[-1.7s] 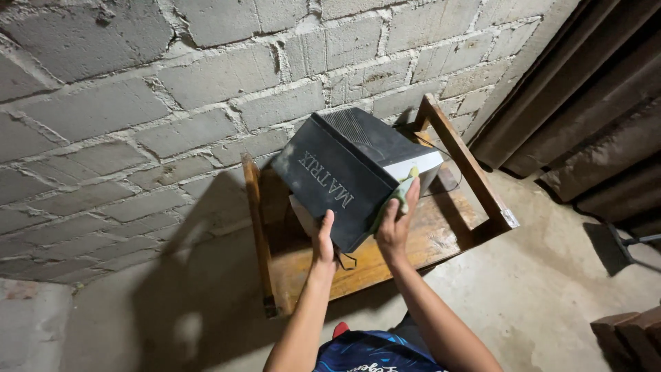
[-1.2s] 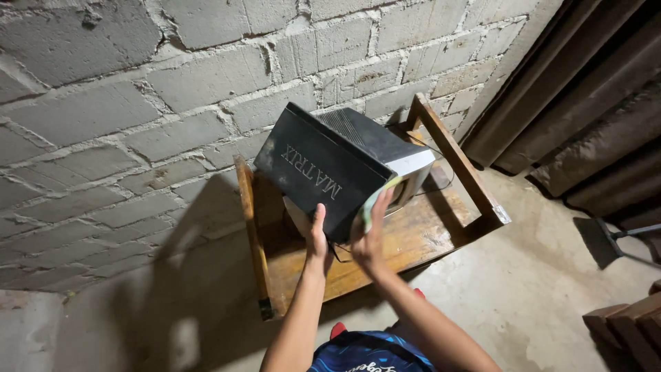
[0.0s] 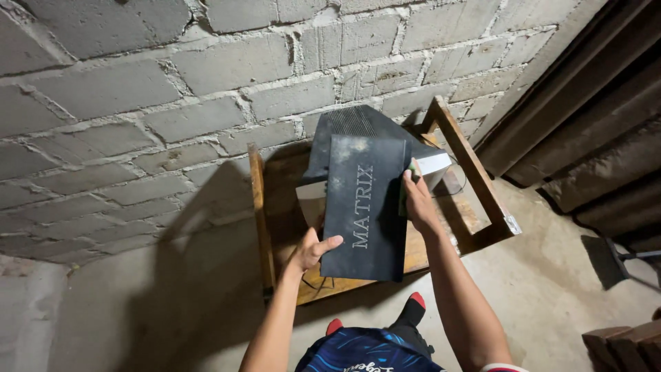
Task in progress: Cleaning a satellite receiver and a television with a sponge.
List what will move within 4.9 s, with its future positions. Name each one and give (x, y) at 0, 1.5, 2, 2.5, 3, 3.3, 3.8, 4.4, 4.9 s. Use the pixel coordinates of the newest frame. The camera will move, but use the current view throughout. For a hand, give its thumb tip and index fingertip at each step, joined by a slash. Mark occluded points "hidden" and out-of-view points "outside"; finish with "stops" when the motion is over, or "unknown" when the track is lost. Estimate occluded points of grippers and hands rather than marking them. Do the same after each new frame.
black MATRIX satellite receiver: (365, 207) (374, 171) (373, 169) (367, 168) (368, 169) (354, 171) (352, 169) (355, 171) (351, 174)
green and yellow sponge cloth: (411, 176) (392, 203) (402, 196) (366, 207) (351, 206) (413, 170) (415, 166) (387, 183) (404, 144)
left hand: (339, 241)/(344, 228) (336, 199)/(336, 194) (338, 199)/(337, 194) (336, 194)/(339, 192) (328, 199)/(338, 200) (314, 200)/(319, 201) (307, 210)/(318, 207) (343, 198)/(343, 200) (340, 203)/(337, 205)
right hand: (407, 173)/(405, 157) (402, 191)/(395, 185) (392, 189)/(412, 186) (357, 239)/(353, 211) (345, 238)/(333, 211) (396, 195)/(392, 171) (413, 183)/(415, 156) (380, 217)/(372, 187) (405, 153)/(402, 135)

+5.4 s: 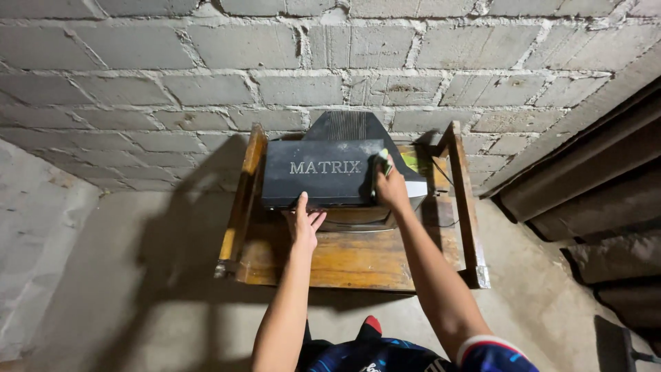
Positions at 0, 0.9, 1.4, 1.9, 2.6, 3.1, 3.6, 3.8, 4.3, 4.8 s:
black MATRIX satellite receiver: (322, 173) (322, 175) (324, 178) (319, 176) (321, 167) (320, 166) (319, 166) (321, 165) (325, 164) (339, 169)
green and yellow sponge cloth: (381, 166) (382, 177) (383, 166) (380, 171) (376, 195) (376, 191) (373, 192) (376, 192) (339, 204) (365, 201)
left hand: (304, 196)/(303, 198) (307, 195)/(290, 199) (310, 199)/(309, 198) (306, 196)/(306, 195) (306, 187)/(309, 190) (307, 186)/(309, 188) (302, 186)/(304, 190) (275, 184)/(277, 189) (278, 182)/(274, 181) (302, 197)/(303, 193)
right hand: (379, 165)/(381, 160) (382, 171)/(380, 178) (383, 158)/(376, 165) (380, 165)/(379, 166) (370, 193)/(384, 179) (377, 185)/(374, 193) (373, 185)/(382, 183) (376, 187)/(385, 186) (339, 200)/(342, 196) (363, 193)/(364, 191)

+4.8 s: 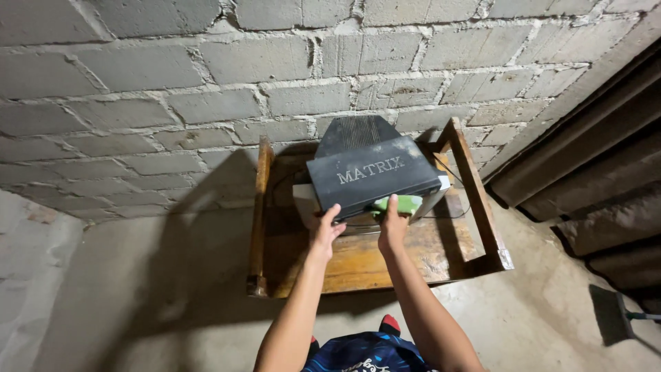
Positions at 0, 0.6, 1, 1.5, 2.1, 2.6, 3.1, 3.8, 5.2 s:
black MATRIX satellite receiver: (371, 176) (367, 167) (370, 162) (378, 156) (382, 146) (380, 148) (395, 150) stops
green and yellow sponge cloth: (399, 205) (397, 189) (418, 178) (427, 180) (433, 154) (423, 163) (354, 193) (367, 219) (354, 261)
thin black power cord: hidden hidden (328, 187) (335, 183) (360, 180) (358, 185) (346, 261) (360, 268) (360, 225)
left hand: (336, 208)/(332, 204) (356, 205)/(356, 220) (318, 191)/(322, 180) (326, 188)/(330, 184) (355, 181)/(356, 181) (353, 184)/(352, 186) (342, 203)/(351, 204) (344, 208)/(352, 217) (356, 198)/(363, 203)
right hand: (397, 197)/(394, 195) (385, 193)/(383, 192) (402, 184)/(402, 189) (413, 190)/(411, 198) (427, 177)/(430, 160) (421, 183)/(420, 167) (359, 214)/(363, 197) (377, 222)/(371, 229) (356, 267)/(352, 262)

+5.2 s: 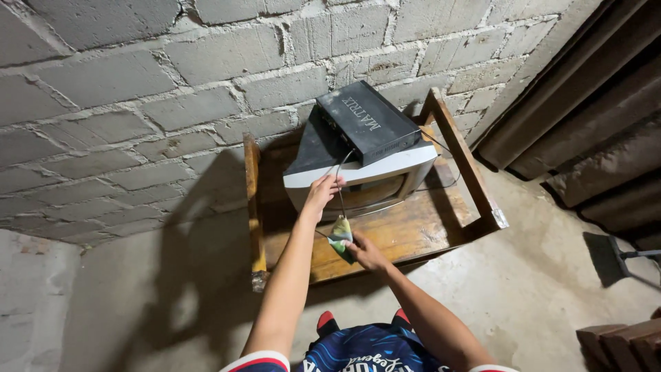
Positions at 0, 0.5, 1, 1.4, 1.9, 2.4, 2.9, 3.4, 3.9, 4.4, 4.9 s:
green and yellow sponge cloth: (341, 238) (335, 226) (347, 175) (323, 231) (342, 177) (313, 220) (305, 224) (340, 165) (307, 206) (369, 173) (440, 160)
thin black power cord: (342, 203) (346, 194) (333, 231) (346, 195) (325, 238) (339, 175) (339, 182) (313, 226) (339, 165) (317, 187) (328, 163)
left hand: (334, 176)/(342, 180) (331, 253)/(333, 249) (314, 247)/(316, 243) (313, 250)/(315, 250) (311, 253)/(311, 249) (302, 256)/(303, 254) (301, 249)/(303, 244) (296, 248)/(297, 244) (300, 248)/(299, 244) (281, 225)/(280, 221) (292, 187)/(283, 177)
right hand: (344, 243)/(339, 239) (337, 231)/(329, 225) (355, 176)/(348, 177) (326, 236)/(323, 230) (346, 180)/(344, 191) (315, 223)/(314, 226) (304, 230)/(304, 223) (347, 168)/(346, 176) (313, 211)/(312, 212) (381, 174)/(374, 184) (452, 163)/(444, 159)

